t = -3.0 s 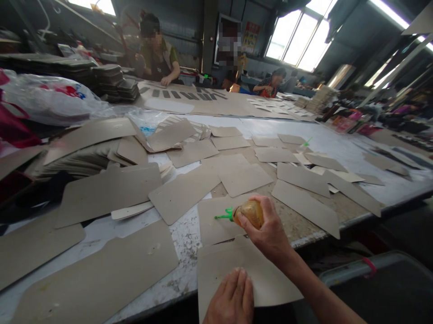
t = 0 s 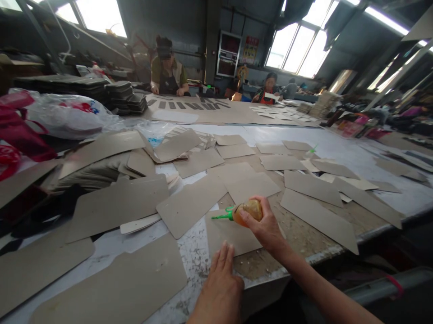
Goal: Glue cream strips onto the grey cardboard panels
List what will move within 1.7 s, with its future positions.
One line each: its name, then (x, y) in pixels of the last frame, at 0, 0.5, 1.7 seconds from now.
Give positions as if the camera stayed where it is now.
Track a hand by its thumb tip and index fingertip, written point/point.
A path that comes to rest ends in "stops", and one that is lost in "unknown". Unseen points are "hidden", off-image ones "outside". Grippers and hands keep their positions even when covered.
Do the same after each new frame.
amber glue bottle with green nozzle: (247, 212) (251, 215) (252, 221)
left hand: (237, 286)/(234, 291) (235, 289)/(238, 284) (225, 298)/(236, 262)
right hand: (242, 210)/(250, 202) (246, 214)/(255, 205) (248, 221)/(255, 208)

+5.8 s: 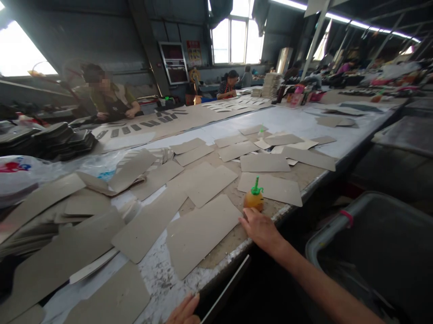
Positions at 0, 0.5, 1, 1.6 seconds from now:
grey cardboard panel: (204, 232) (200, 230) (204, 251) (208, 246)
right hand: (243, 220)/(245, 219) (240, 220)/(242, 222) (240, 234)/(242, 225) (240, 229)/(243, 222)

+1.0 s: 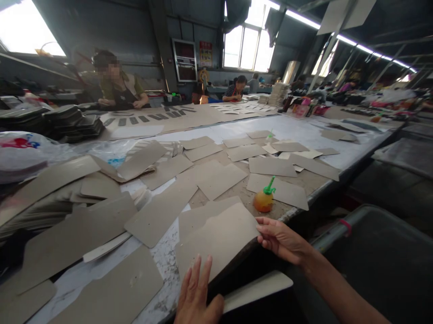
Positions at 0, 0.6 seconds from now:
left hand: (210, 295)/(218, 298) (206, 307)/(219, 304)

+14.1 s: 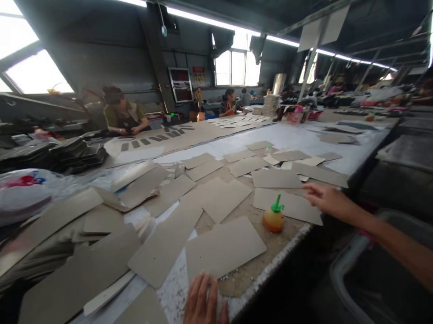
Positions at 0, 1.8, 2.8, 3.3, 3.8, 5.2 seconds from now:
amber glue bottle with green nozzle: (273, 220) (267, 257) (236, 260) (237, 258) (235, 261) (235, 267)
left hand: (216, 298)/(216, 283) (236, 308)/(231, 288) (222, 317)/(221, 293) stops
right hand: (303, 195)/(299, 189) (274, 249)/(263, 238) (234, 268)/(237, 243) (233, 265)/(238, 243) (232, 268)/(236, 248) (232, 273)/(235, 253)

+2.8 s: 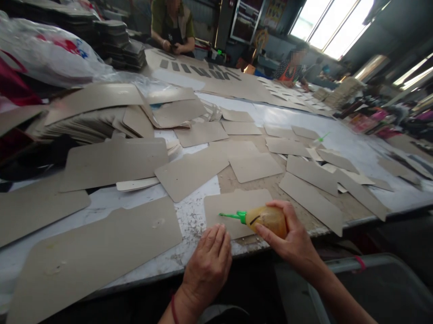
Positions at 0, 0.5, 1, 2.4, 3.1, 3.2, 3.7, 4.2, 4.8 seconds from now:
amber glue bottle with green nozzle: (265, 221) (267, 219) (265, 221) (266, 225) (325, 229) (322, 228) (313, 222) (312, 223) (312, 219)
left hand: (226, 250)/(232, 235) (226, 248)/(232, 234) (227, 250)/(232, 234) (226, 249)/(232, 234) (231, 264)/(237, 254) (245, 259)/(250, 246) (252, 249)/(255, 230) stops
right hand: (259, 225)/(269, 207) (259, 222)/(270, 208) (258, 224)/(267, 211) (259, 228)/(267, 215) (317, 228)/(326, 219) (313, 227)/(323, 219) (305, 221)/(315, 213) (302, 222)/(311, 214) (303, 219)/(312, 210)

